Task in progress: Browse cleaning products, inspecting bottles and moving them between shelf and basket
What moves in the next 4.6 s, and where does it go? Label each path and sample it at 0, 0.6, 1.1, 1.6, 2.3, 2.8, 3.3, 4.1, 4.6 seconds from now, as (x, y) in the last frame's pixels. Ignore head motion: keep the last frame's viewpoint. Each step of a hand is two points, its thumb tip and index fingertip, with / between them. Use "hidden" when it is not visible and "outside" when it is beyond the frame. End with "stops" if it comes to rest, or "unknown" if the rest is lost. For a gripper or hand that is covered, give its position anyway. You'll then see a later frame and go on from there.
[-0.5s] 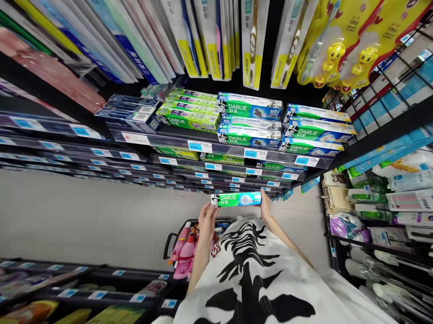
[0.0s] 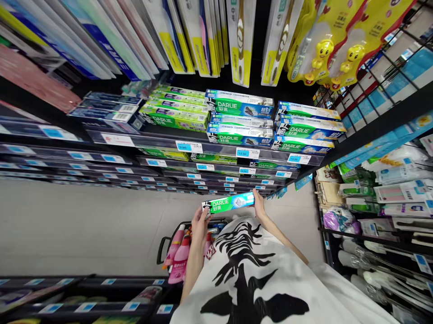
green and blue Darlie toothpaste box: (229, 203) (238, 205) (243, 202) (270, 173) (277, 162) (276, 157) (269, 161) (269, 161) hidden
left hand: (207, 207)/(205, 205) (220, 214)/(213, 204) (219, 211)/(215, 200) (248, 175)/(244, 165) (258, 151)/(262, 141) (256, 155)/(258, 148) (236, 225)/(239, 223) (203, 260)/(198, 259) (199, 246)/(193, 242)
right hand: (254, 188)/(251, 196) (255, 206)/(257, 197) (261, 201)/(263, 192) (289, 174)/(293, 166) (289, 150)/(297, 144) unknown

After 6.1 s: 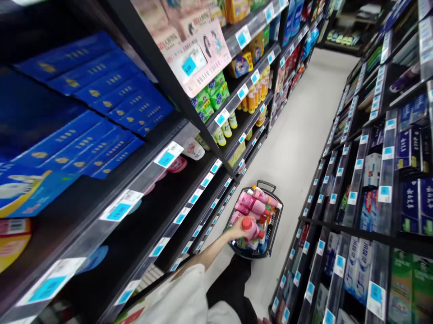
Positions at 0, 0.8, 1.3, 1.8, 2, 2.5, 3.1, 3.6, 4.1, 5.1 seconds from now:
left hand: (252, 236)/(255, 227) outside unknown

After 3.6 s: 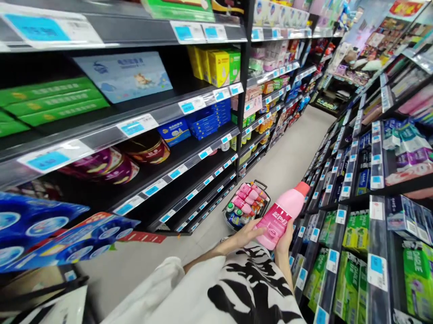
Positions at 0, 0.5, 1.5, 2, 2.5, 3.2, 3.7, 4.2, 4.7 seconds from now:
pink cleaner bottle with red cap: (281, 216) (282, 223) (281, 236) (262, 235) (222, 200) (230, 194) (260, 201) (257, 210) (250, 230)
left hand: (266, 230)/(272, 228) (267, 228)/(271, 229) (265, 263)/(267, 229) (234, 245)/(253, 241) (206, 221)/(208, 199) (212, 202)/(219, 207) (244, 208)/(245, 213) unknown

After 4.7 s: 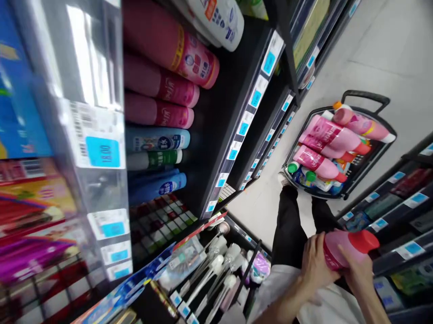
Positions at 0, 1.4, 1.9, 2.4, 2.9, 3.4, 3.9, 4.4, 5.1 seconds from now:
pink cleaner bottle with red cap: (346, 249) hidden hidden (160, 89) (160, 89) hidden hidden hidden hidden
pink cleaner bottle with red cap: (317, 163) (317, 163) (317, 163) (317, 163) (317, 163) (313, 166) (310, 163) (323, 181) (336, 274)

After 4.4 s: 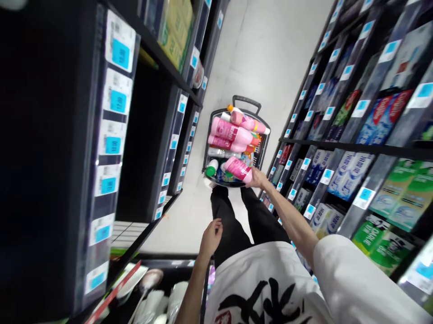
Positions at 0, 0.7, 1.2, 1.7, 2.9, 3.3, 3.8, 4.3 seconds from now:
pink cleaner bottle with red cap: (240, 170) (282, 267) (352, 273) hidden hidden hidden hidden hidden
left hand: (221, 224)/(221, 219) (253, 261)/(265, 232) unknown
right hand: (246, 186)/(249, 169) (276, 241)/(273, 237) (305, 269)/(298, 266) unknown

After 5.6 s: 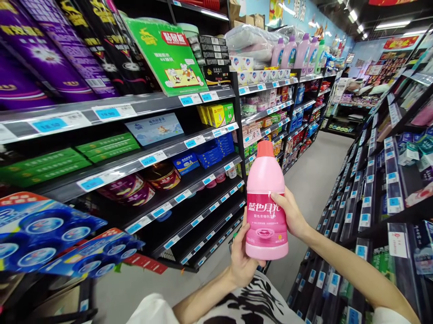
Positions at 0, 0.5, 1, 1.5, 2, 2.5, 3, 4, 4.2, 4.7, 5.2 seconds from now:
pink cleaner bottle with red cap: (266, 203) (267, 205) (272, 201) (289, 218) (275, 221) (284, 241) (279, 227) (266, 223) (266, 223) (265, 220) (266, 215)
left hand: (262, 264)/(246, 224) (245, 257)/(243, 218) (241, 245)/(250, 208) (249, 250)/(280, 222) (260, 281)/(292, 261) (251, 268)/(291, 315) (255, 230)/(287, 245) (283, 264)/(282, 263) (283, 262)/(282, 262) (281, 258)/(280, 256) (274, 246)/(277, 244)
right hand: (270, 192)/(266, 187) (278, 191)/(269, 188) (285, 197)/(273, 181) (318, 209)/(278, 189) (289, 187)/(279, 187) (308, 183)/(294, 186) (291, 170)/(289, 175) (262, 189)/(265, 192) (262, 190)/(265, 194) (261, 192)/(264, 192) (268, 181)/(268, 183)

